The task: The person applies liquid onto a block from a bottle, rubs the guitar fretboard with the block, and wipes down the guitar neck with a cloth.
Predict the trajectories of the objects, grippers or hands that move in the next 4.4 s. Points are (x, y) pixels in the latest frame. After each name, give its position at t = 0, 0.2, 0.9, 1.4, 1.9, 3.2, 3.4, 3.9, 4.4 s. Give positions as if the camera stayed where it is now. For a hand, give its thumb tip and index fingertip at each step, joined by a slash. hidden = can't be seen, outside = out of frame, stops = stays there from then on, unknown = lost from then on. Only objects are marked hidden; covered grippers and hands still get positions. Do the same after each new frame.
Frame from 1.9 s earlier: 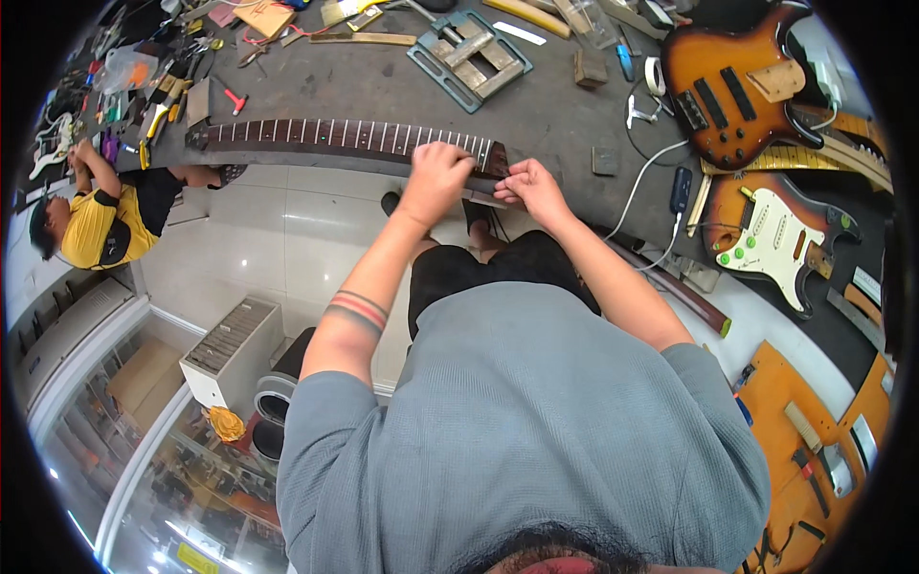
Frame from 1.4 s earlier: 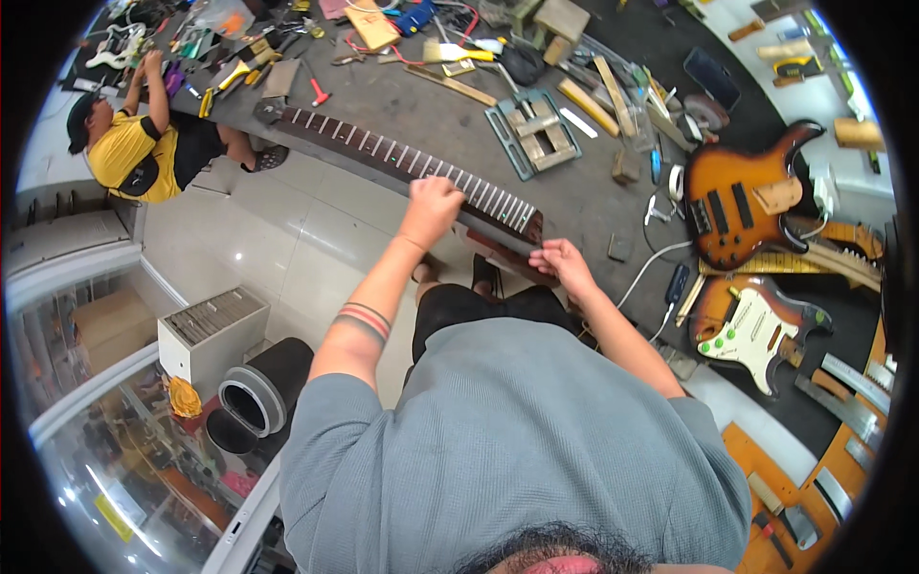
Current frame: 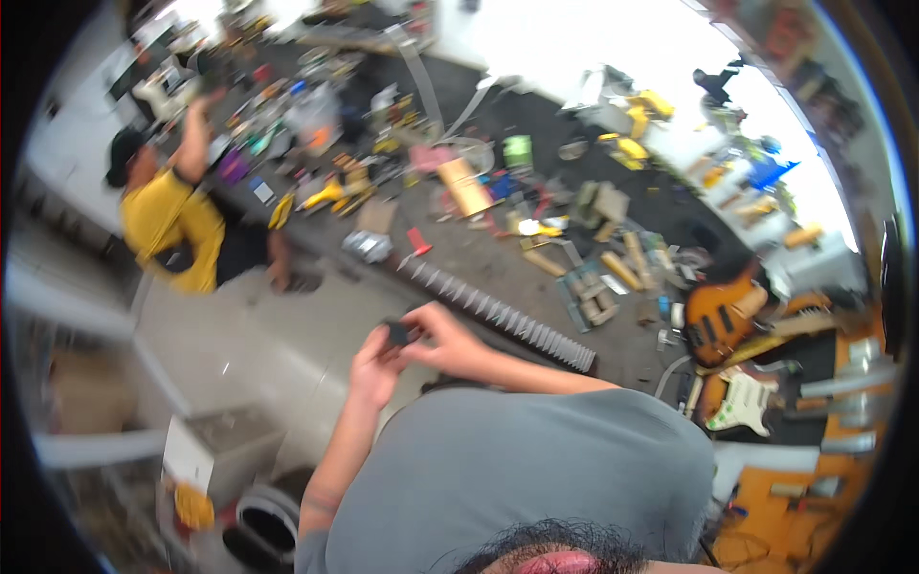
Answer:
dark wooden guitar neck: (481, 304) (481, 304) (481, 304) (481, 304) (481, 304) (481, 304) (481, 304) (508, 337) (446, 264)
purple cloth: (231, 166) (231, 166) (231, 166) (231, 166) (231, 160) (343, 387) (332, 300) (288, 243) (278, 255)
small dark block: (396, 333) (367, 321) (429, 132) hidden hidden hidden hidden hidden hidden
left hand: (382, 326)/(398, 322) (343, 318)/(362, 314) (303, 259)/(311, 261) (248, 191)/(251, 186) (242, 169)/(241, 167) (355, 341)/(361, 341) (360, 321)/(374, 327) (321, 263)/(323, 248) (330, 251)/(328, 243)
right hand: (408, 351)/(406, 317) (373, 338)/(370, 308) (420, 137)/(435, 124) (435, 242)/(439, 259) (363, 375)/(364, 383) (392, 364)/(397, 359) (331, 311)/(345, 289) (407, 279)/(416, 259) (403, 246)/(413, 236)

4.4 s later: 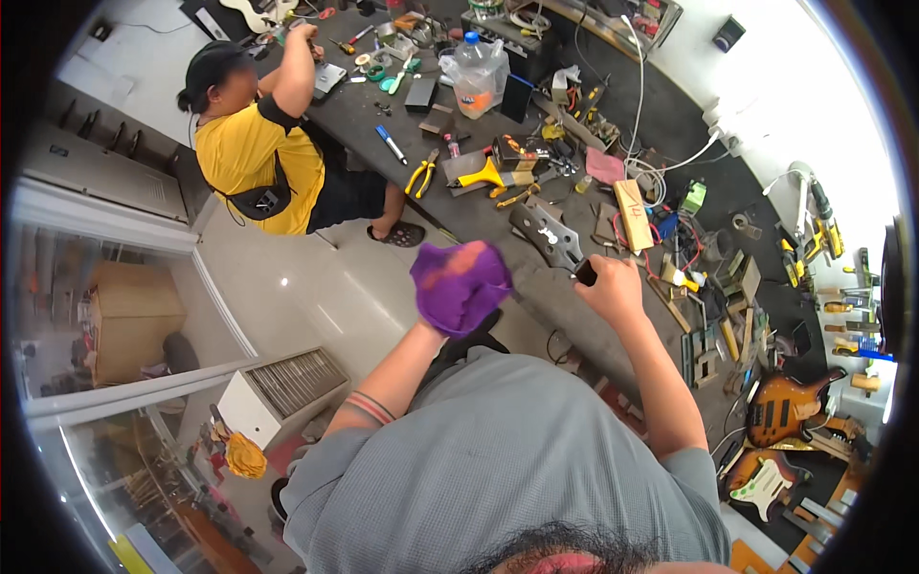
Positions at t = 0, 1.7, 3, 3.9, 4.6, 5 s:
dark wooden guitar neck: (577, 268) (726, 348) (732, 532) (692, 527) (726, 476) (740, 492)
purple cloth: (459, 286) (747, 159) (751, 507) (683, 425) hidden hidden
left hand: (511, 279)/(510, 268) (772, 105)/(795, 125) (725, 529)/(740, 514) (642, 431)/(674, 427) unknown
right hand: (578, 280)/(593, 273) (746, 320)/(770, 320) unknown

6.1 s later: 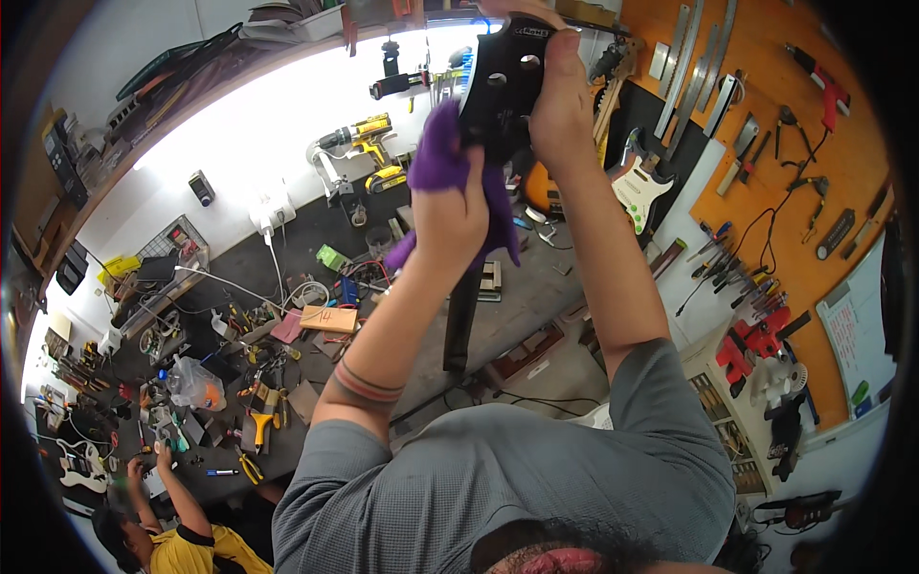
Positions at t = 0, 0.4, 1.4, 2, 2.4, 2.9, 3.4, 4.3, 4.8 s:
dark wooden guitar neck: (467, 287) (469, 298) (493, 290) (512, 246) (499, 236) (505, 233) (496, 258) (607, 319) (593, 383)
purple cloth: (448, 172) (483, 189) (501, 161) (575, 111) (541, 74) (489, 38) (512, 198) (527, 341) (533, 371)
left hand: (488, 156)/(468, 126) (513, 198)/(494, 154) (516, 173)/(512, 137) (596, 79)/(603, 31) outside outside (523, 181)/(515, 170) (546, 341)/(560, 337) (541, 377)/(558, 386)
right hand: (562, 32)/(498, 9) (610, 33)/(536, 40) (605, 18)/outside (599, 27)/outside (542, 103)/(507, 82) (526, 152)/(479, 152) (490, 239)/(491, 216) (661, 290)/(660, 277) (630, 385)/(656, 369)

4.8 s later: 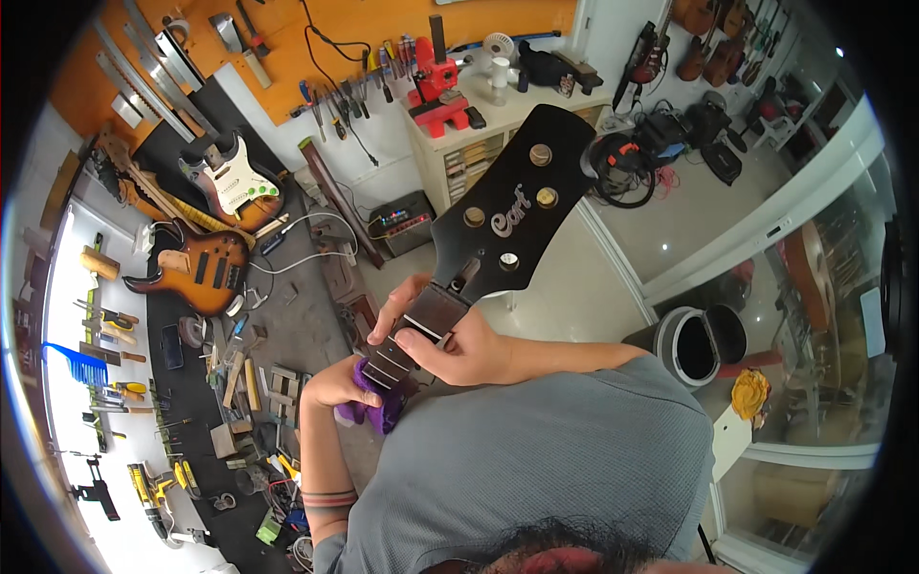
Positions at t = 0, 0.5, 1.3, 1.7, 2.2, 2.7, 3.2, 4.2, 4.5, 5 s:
dark wooden guitar neck: (396, 356) (385, 390) (354, 316) (357, 320) (413, 292) (404, 300) (345, 356) (344, 400) (328, 382) (321, 443)
purple cloth: (376, 402) (383, 411) (357, 332) (361, 343) (373, 389) (371, 408) (347, 485) (382, 513) (380, 521) (366, 460)
left hand: (381, 402)/(400, 368) (385, 422)/(395, 374) (346, 315)/(355, 298) (344, 310)/(357, 328) (353, 370)/(364, 382) (342, 386)/(354, 402) (323, 497)/(308, 484) (350, 523)/(361, 518) (351, 538)/(356, 528) (370, 460)/(350, 457)
right hand: (404, 330)/(390, 299) (392, 379)/(356, 345) (334, 229)/(307, 163) (376, 134)/(325, 138) (469, 112)/(450, 122) (454, 125)/(442, 146) (385, 122)/(371, 143) (314, 183)/(306, 215) (252, 233)/(251, 268) (172, 328)/(217, 379)

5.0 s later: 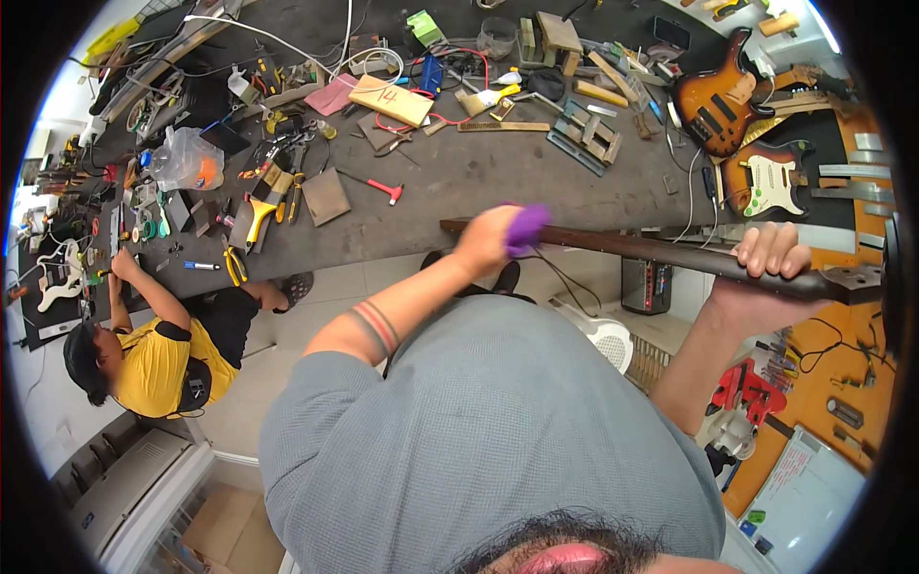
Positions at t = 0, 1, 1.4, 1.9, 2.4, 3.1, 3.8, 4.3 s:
dark wooden guitar neck: (625, 245) (622, 242) (673, 242) (656, 242) (633, 236) (672, 258) (715, 246) (702, 177)
purple cloth: (526, 228) (525, 226) (643, 236) (493, 221) (475, 187) (498, 197) (584, 202) (558, 192)
left hand: (525, 233)/(535, 209) (533, 235)/(550, 215) (627, 245)/(646, 216) (489, 233)/(502, 200) (488, 193)/(500, 179) (524, 212)/(540, 186) (607, 222)/(626, 173) (552, 200)/(565, 168)
right hand: (836, 294)/(785, 270) (786, 256)/(765, 259) (807, 254)/(786, 239) (828, 274)/(807, 256) (816, 314)/(803, 312) (811, 339)/(797, 335) (825, 284)/(809, 252) (834, 196)/(814, 144)

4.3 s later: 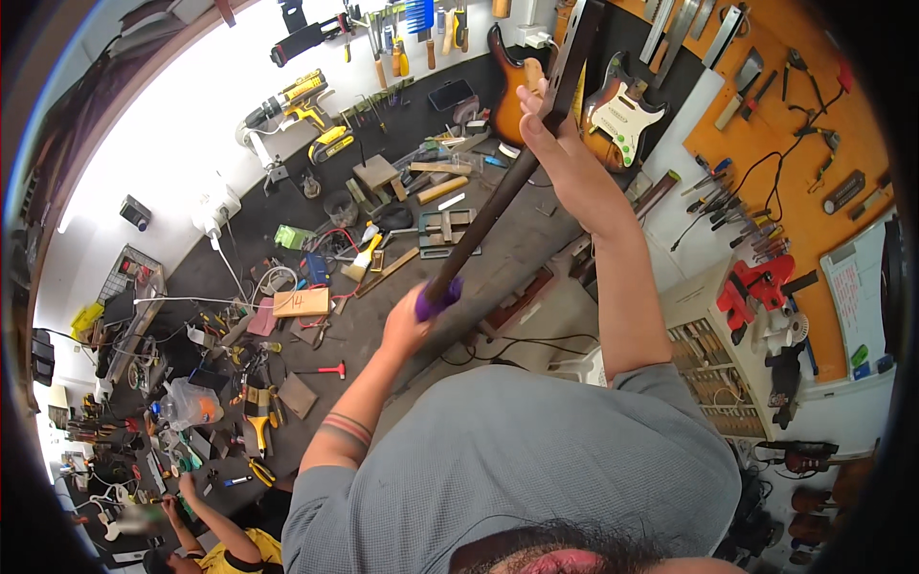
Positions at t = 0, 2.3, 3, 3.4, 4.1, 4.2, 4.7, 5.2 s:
dark wooden guitar neck: (495, 205) (342, 322) (294, 442) (291, 448) (295, 456) (298, 447) (308, 454) (326, 448)
purple cloth: (438, 297) (314, 317) (322, 400) (302, 432) (289, 451) (265, 483) (398, 333) (285, 501)
left hand: (438, 306)/(431, 276) (110, 202)/(152, 185) (160, 563)/(140, 514) outside/(164, 540) outside/(180, 550) outside/(177, 549) outside/(197, 553) (232, 571)/(223, 551)
right hand: (529, 110)/(528, 80) (291, 303)/(272, 272) (334, 411)/(319, 398) (321, 431)/(288, 423) (300, 476)/(266, 465) (269, 518)/(230, 509) (411, 350)/(397, 327) (310, 514)/(280, 512)

